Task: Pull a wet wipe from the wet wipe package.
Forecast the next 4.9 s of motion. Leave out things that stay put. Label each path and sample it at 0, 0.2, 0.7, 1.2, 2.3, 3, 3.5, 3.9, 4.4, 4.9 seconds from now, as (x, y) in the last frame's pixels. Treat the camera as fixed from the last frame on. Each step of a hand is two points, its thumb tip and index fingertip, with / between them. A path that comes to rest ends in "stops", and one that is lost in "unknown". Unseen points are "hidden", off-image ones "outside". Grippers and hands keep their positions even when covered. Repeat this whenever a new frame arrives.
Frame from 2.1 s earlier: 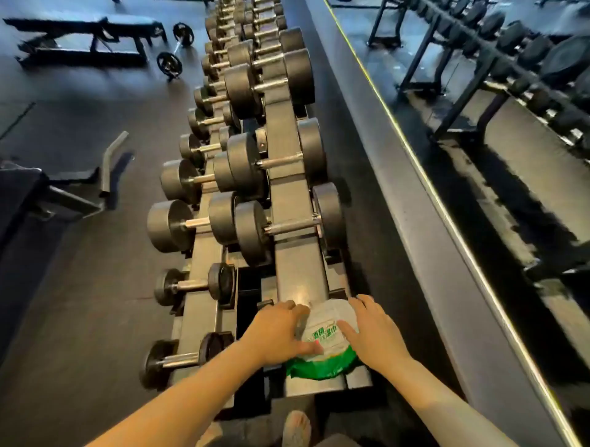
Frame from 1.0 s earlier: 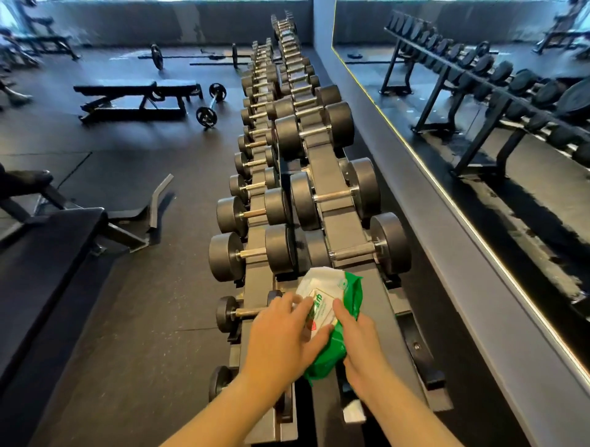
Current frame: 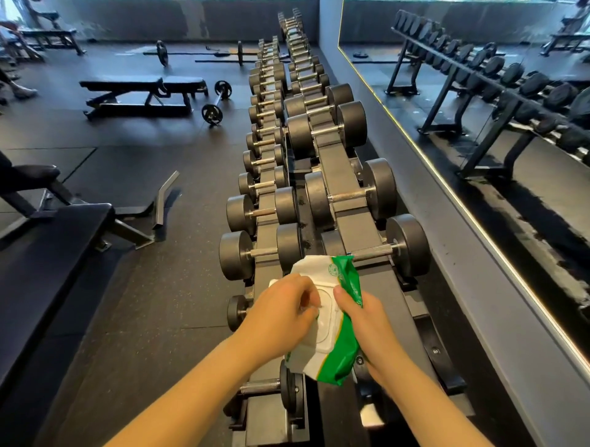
green and white wet wipe package: (325, 318) (327, 318) (333, 310) (324, 312) (329, 310) (328, 302) (330, 300) stops
left hand: (316, 303)/(320, 299) (320, 303)/(322, 303) (310, 311)/(316, 314) (315, 301)/(317, 309) (315, 317)/(321, 316) (316, 302)/(319, 307) (312, 306)/(316, 303) (320, 303)/(322, 303) (317, 312)/(321, 313) (323, 304)/(326, 300)
right hand: (334, 290)/(325, 291) (330, 294)/(327, 291) (340, 288)/(336, 285) (330, 292)/(327, 292) (333, 289)/(331, 289) (335, 282)/(333, 282) (337, 280)/(333, 276) (338, 281)/(335, 276) (341, 283)/(339, 285) (342, 282)/(339, 281)

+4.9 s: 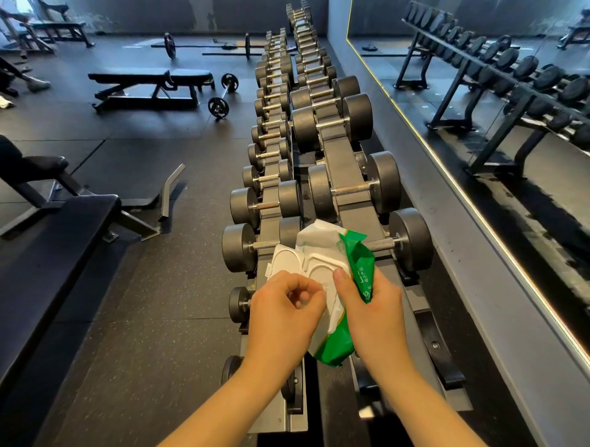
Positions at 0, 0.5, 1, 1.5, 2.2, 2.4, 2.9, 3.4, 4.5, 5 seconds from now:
green and white wet wipe package: (331, 290) (331, 293) (329, 298) (328, 306) (329, 311) (326, 316) (329, 323) (333, 316) (334, 324) (358, 347)
white wet wipe: hidden hidden (316, 305) (307, 303) (312, 297) (308, 292) (299, 285) (287, 291) hidden hidden
left hand: (319, 293)/(322, 290) (316, 299)/(320, 302) (308, 302)/(312, 304) (288, 289)/(296, 293) (296, 269)/(302, 283) (291, 255)/(295, 270) (285, 226)/(288, 238) (308, 291)/(299, 288) (325, 315)/(324, 319) (334, 335)/(321, 337)
right hand: (339, 272)/(336, 271) (339, 275)/(338, 280) (337, 278)/(337, 282) (333, 283)/(332, 287) (346, 285)/(341, 284) (335, 293)/(334, 287) (336, 310)/(339, 300) (345, 300)/(343, 289) (353, 295)/(339, 294) (368, 344)/(369, 327)

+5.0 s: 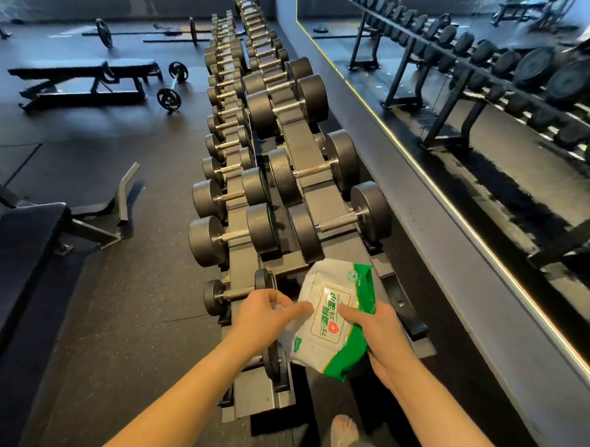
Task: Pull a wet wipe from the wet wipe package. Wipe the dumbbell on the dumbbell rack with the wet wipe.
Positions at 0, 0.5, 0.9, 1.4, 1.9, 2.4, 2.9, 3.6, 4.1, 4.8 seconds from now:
green and white wet wipe package: (334, 317) (393, 324) (395, 327) (398, 332) (398, 332) hidden hidden hidden hidden hidden
white wet wipe: hidden (310, 328) (293, 328) (234, 388) (233, 397) (237, 358) (224, 368) (246, 351) (244, 358) (241, 368)
left hand: (308, 306)/(296, 311) (305, 304)/(308, 299) (296, 313)/(303, 302) (222, 369)/(225, 367) (229, 401)/(233, 400) (208, 380)/(203, 361) (214, 380)/(208, 353) stops
right hand: (340, 310)/(340, 295) (407, 322)/(420, 335) (418, 324)/(423, 326) (234, 381)/(225, 372) (234, 404)/(228, 396) (240, 355)/(239, 352) (223, 367)/(223, 365) (244, 370)/(244, 364) (258, 362)/(263, 357) (241, 367)/(242, 363)

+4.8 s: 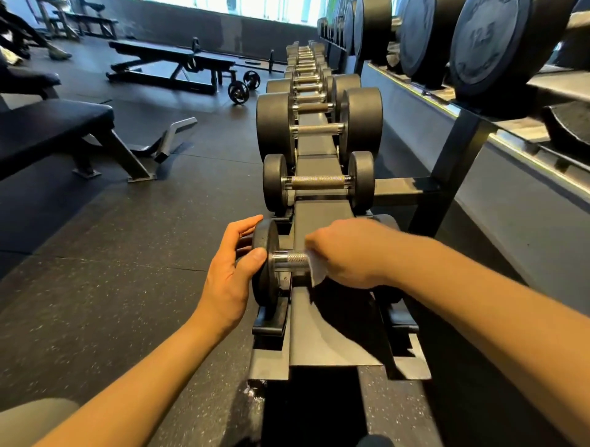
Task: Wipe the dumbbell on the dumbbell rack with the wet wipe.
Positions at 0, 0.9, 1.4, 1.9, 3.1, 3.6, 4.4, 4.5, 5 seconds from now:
white wet wipe: (316, 267) (294, 276) (311, 258) (335, 258) (338, 241) (364, 262) (372, 266) (367, 267) (361, 256)
left hand: (263, 250)/(265, 219) (262, 251)/(264, 217) (263, 253)/(263, 219) (263, 252)/(265, 218) (263, 248)/(267, 217) (358, 267)/(357, 253) (378, 250)/(370, 264) (369, 259)/(363, 264) (366, 245)/(361, 263)
right hand: (318, 261)/(319, 258) (297, 271)/(293, 262) (299, 243)/(304, 239) (323, 246)/(329, 238) (337, 289)/(331, 272) (385, 247)/(368, 240) (398, 215)/(373, 208) stops

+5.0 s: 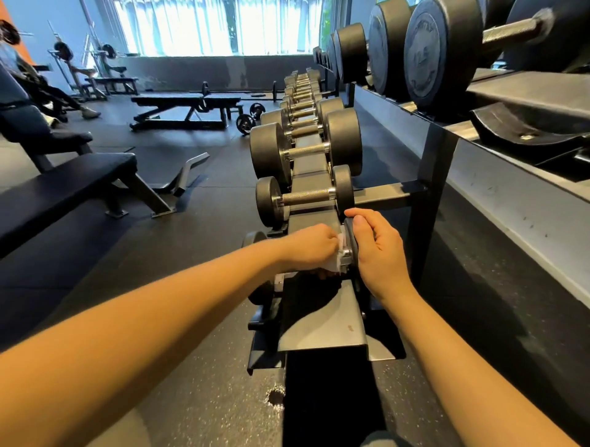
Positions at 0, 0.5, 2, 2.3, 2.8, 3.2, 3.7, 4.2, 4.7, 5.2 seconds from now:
white wet wipe: (339, 255) (292, 262) (328, 274) (305, 274) (301, 264) (314, 277) (345, 260) (346, 254) (291, 272) (299, 266)
left hand: (342, 246)/(340, 262) (289, 272)/(276, 255) (333, 244)/(331, 267) (318, 243)/(309, 260) (294, 271)/(295, 254) (333, 242)/(330, 266) (340, 260)/(349, 255) (345, 253)/(350, 253) (278, 268)/(284, 250) (285, 271)/(291, 259)

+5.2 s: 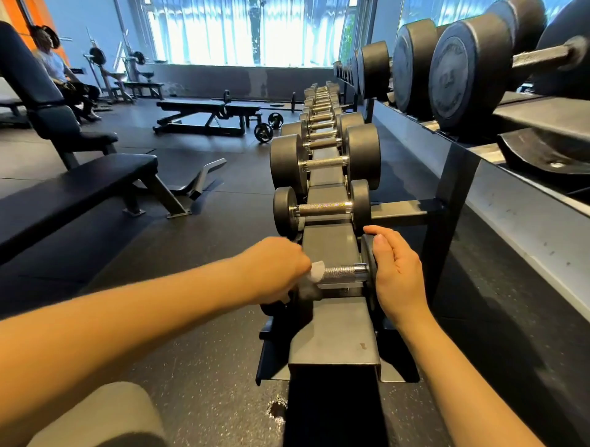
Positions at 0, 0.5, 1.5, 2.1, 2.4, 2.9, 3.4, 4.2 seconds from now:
white wet wipe: (313, 277) (360, 257) hidden hidden (297, 198) (319, 176) (303, 200) hidden
left hand: (299, 282)/(305, 270) (360, 250)/(360, 262) (362, 257)/(364, 276) (272, 272)/(273, 277) (296, 197)/(291, 198) (267, 184)/(271, 188) (283, 195)/(290, 199) (282, 190)/(289, 198)
right hand: (380, 235)/(366, 226) (380, 235)/(365, 225) (378, 241)/(363, 229) (369, 224)/(359, 219) (304, 184)/(315, 177) (328, 177)/(323, 170) (298, 205)/(298, 207) (300, 207)/(300, 209)

